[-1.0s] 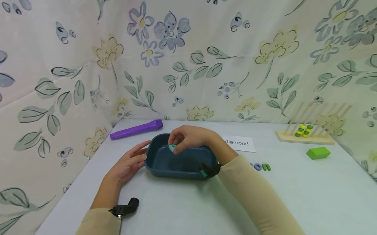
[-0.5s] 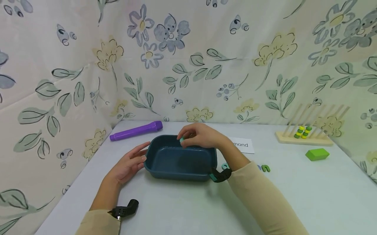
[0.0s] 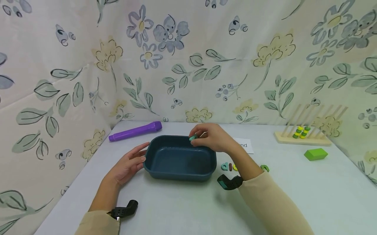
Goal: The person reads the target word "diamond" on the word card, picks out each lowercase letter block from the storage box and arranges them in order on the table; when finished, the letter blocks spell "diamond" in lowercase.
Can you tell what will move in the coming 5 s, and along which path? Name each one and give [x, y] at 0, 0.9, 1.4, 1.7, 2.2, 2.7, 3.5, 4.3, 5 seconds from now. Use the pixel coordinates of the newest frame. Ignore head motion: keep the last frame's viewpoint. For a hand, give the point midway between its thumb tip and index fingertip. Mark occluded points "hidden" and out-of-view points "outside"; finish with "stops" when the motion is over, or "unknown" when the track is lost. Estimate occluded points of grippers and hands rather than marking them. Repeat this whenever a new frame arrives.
teal letter d block: [192, 138] [223, 135] [230, 142] [236, 141] [250, 144] [268, 148] [275, 156] [274, 166] [274, 167]
right hand: [190, 141] [220, 135] [232, 138] [236, 140] [250, 145] [269, 148] [276, 154] [274, 167] [273, 168]

